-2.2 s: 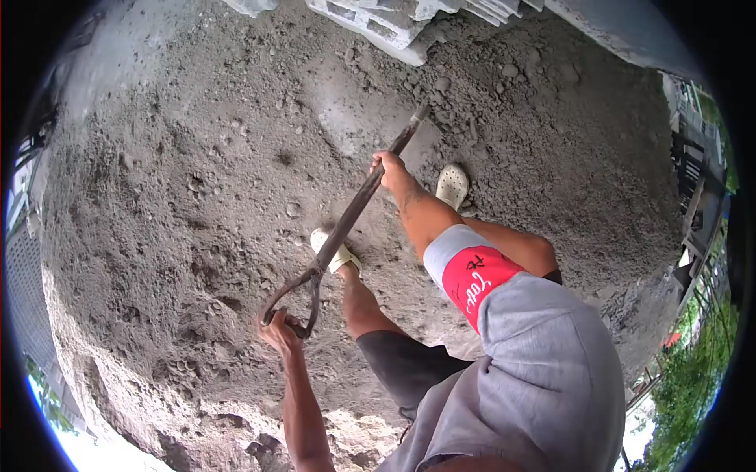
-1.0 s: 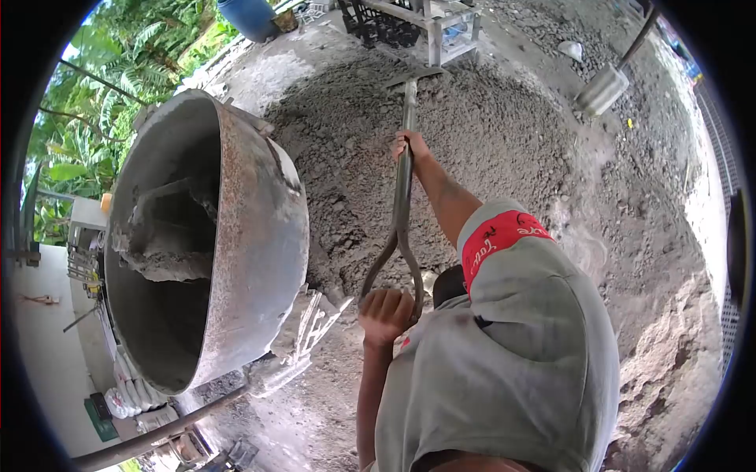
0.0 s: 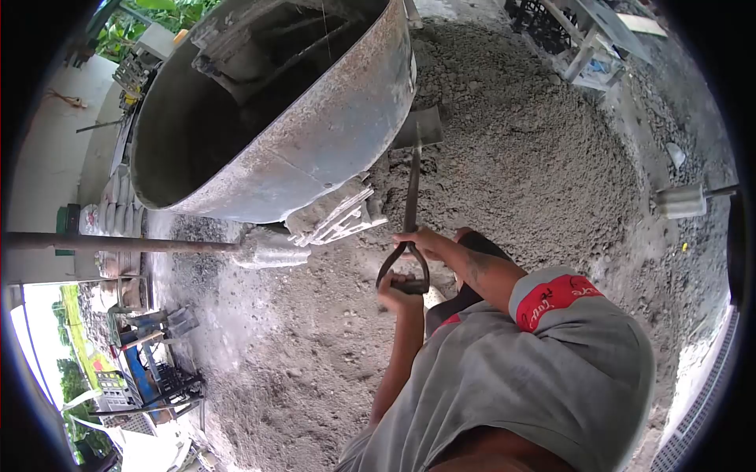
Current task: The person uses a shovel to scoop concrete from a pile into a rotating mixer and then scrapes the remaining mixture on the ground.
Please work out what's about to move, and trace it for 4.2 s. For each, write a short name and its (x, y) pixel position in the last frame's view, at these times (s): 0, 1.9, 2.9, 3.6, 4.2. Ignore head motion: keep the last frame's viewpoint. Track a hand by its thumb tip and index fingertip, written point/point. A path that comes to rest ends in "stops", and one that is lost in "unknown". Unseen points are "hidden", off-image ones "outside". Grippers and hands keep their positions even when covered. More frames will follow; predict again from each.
metal shovel with D-handle: (412, 203) (400, 162) (391, 201) (501, 131) (542, 171)
left hand: (392, 270)/(394, 276) (391, 236)/(393, 237) (376, 270)/(375, 272) (421, 241)/(412, 248) (476, 329)/(473, 323)
right hand: (399, 235)/(403, 242) (419, 207)/(416, 208) (385, 160)/(389, 165) (502, 110)/(502, 119) (545, 159)/(541, 165)

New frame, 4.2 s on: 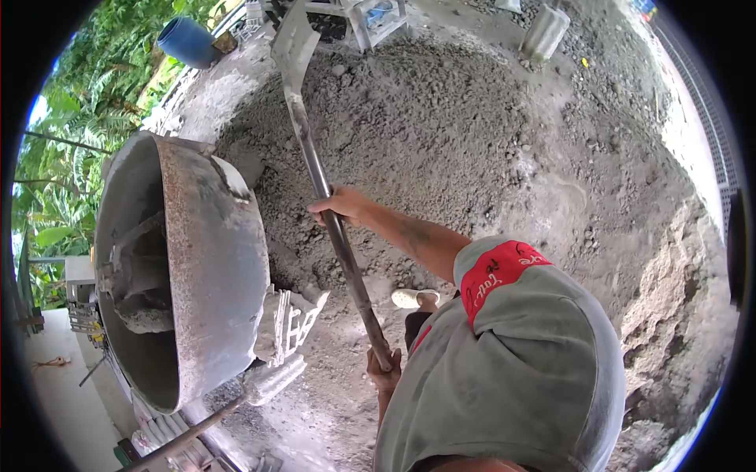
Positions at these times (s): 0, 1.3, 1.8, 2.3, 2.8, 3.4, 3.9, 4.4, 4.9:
metal shovel with D-handle: (327, 206) (240, 251) (234, 263) (265, 256) (299, 260) (268, 267) (289, 277) (310, 280) (274, 194)
left hand: (397, 351)/(389, 350) (260, 285)/(263, 288) (257, 303)/(259, 302) (286, 291)/(289, 289) (326, 307)/(326, 308) (306, 295)/(307, 294) (323, 355)/(323, 356) (349, 393)/(351, 393) (311, 322)/(301, 323)
right hand: (314, 202)/(319, 205) (278, 270)/(277, 274) (275, 281)/(272, 283) (305, 270)/(308, 269) (338, 293)/(343, 293) (363, 248)/(373, 245) (294, 270)/(300, 271) (306, 271)/(309, 273) (272, 154)/(275, 164)

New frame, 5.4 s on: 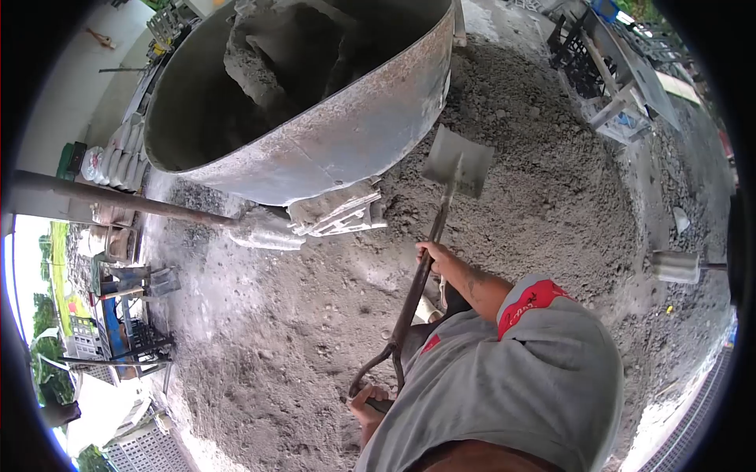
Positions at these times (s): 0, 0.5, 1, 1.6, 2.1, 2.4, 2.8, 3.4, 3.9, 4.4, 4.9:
metal shovel with D-handle: (429, 251) (407, 205) (409, 179) (393, 208) (404, 171) (410, 181) (389, 200) (400, 265) (428, 207) (533, 203) (497, 267)
left hand: (369, 387)/(367, 389) (394, 243)/(397, 253) (398, 210)/(402, 215) (382, 227)/(384, 232) (389, 206)/(393, 209) (399, 229)/(404, 232) (358, 254)/(359, 257) (377, 269)/(382, 270) (376, 301)/(374, 306) (467, 308)/(464, 302) (426, 394)/(425, 390)
right hand: (418, 240)/(423, 245) (407, 236)/(410, 242) (417, 215)/(418, 218) (404, 230)/(405, 229) (409, 208)/(411, 212) (416, 225)/(419, 224) (398, 213)/(408, 220) (401, 165)/(400, 169) (421, 199)/(424, 201) (542, 164)/(543, 173) (495, 234)/(493, 240)

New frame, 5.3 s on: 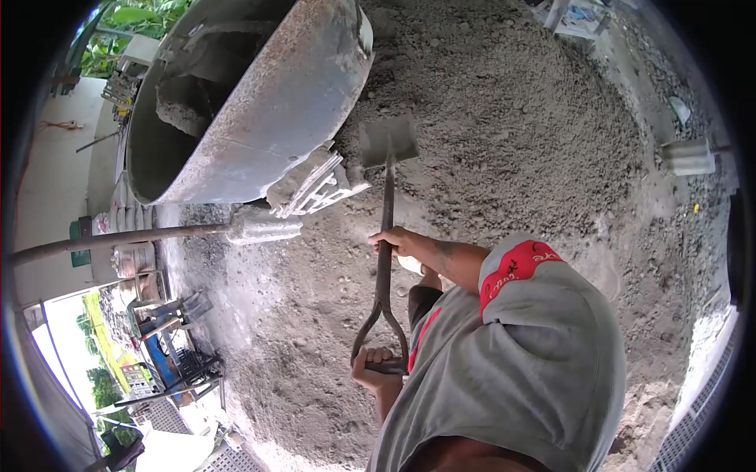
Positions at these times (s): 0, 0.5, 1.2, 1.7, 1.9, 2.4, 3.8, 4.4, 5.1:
metal shovel with D-handle: (386, 230) (330, 165) (331, 137) (361, 173) (362, 184) (367, 171) (350, 225) (321, 168) (332, 146)
left hand: (360, 346)/(365, 356) (311, 199)/(317, 206) (317, 163)/(318, 167) (373, 236)/(375, 235) (356, 261)/(358, 263) (348, 278)/(348, 280) (327, 291)/(333, 298) (299, 203)/(306, 209) (321, 177)/(324, 180)
right hand: (369, 240)/(374, 241) (347, 195)/(346, 199) (344, 163)/(351, 162) (380, 208)/(388, 212) (376, 190)/(383, 197) (364, 175)/(367, 176) (353, 241)/(357, 247) (334, 204)/(334, 206) (341, 167)/(344, 168)

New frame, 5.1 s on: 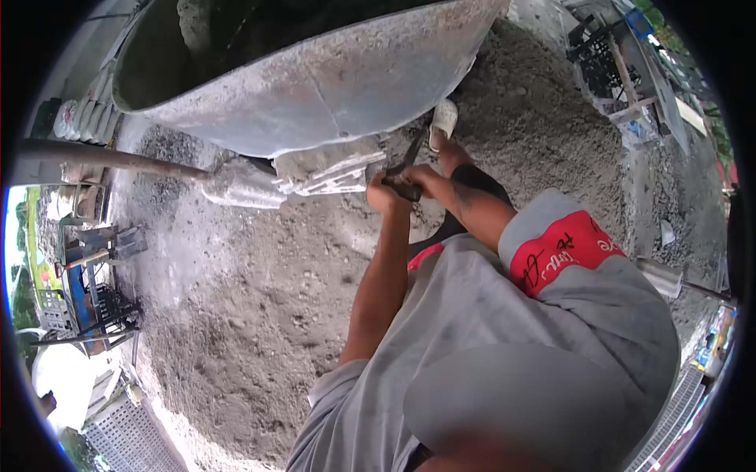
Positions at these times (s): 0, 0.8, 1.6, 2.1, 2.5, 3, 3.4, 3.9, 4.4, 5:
metal shovel with D-handle: (412, 151) (406, 191) (405, 198) (442, 192) (552, 106) (534, 172) (425, 239) (438, 132) (433, 115) (415, 132)
left hand: (387, 182)/(392, 189) (387, 264)/(388, 266) (365, 303)/(367, 308) (353, 324)/(352, 325) (471, 177)/(465, 167) (415, 271)/(410, 263) (356, 371)/(354, 381) (410, 165)/(412, 176) (418, 150)/(422, 153) (396, 158)/(401, 161)
right hand: (405, 177)/(408, 180) (399, 249)/(404, 245) (399, 190)/(401, 192) (433, 188)/(439, 192) (567, 98)/(569, 106) (536, 147)/(536, 156) (406, 233)/(409, 240) (430, 172)/(429, 175) (433, 154)/(435, 155) (416, 162)/(421, 163)

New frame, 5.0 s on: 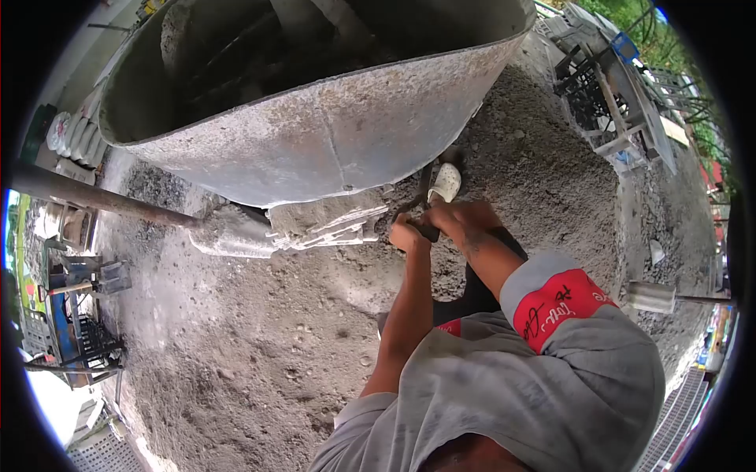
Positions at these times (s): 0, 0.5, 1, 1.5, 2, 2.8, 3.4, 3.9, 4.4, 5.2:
metal shovel with D-handle: (424, 186) (417, 209) (421, 233) (410, 250) (463, 217) (579, 240) (428, 373) (512, 404) (512, 436) (412, 352)
left hand: (405, 216)/(411, 220) (396, 277)/(398, 277) (408, 323)/(408, 320) (376, 374)/(374, 375) (348, 341)/(347, 339) (418, 414)/(418, 407) (381, 464)/(377, 460) (503, 432)/(499, 424) (500, 463)/(496, 457) (427, 462)/(430, 463)
right hand: (422, 217)/(427, 219) (414, 269)/(420, 258) (428, 281)/(426, 284) (399, 253)/(401, 255) (458, 204)/(463, 209) (594, 224)/(591, 235) (460, 394)/(460, 386) (539, 405)/(534, 405) (494, 397)/(487, 402) (402, 347)/(405, 350)

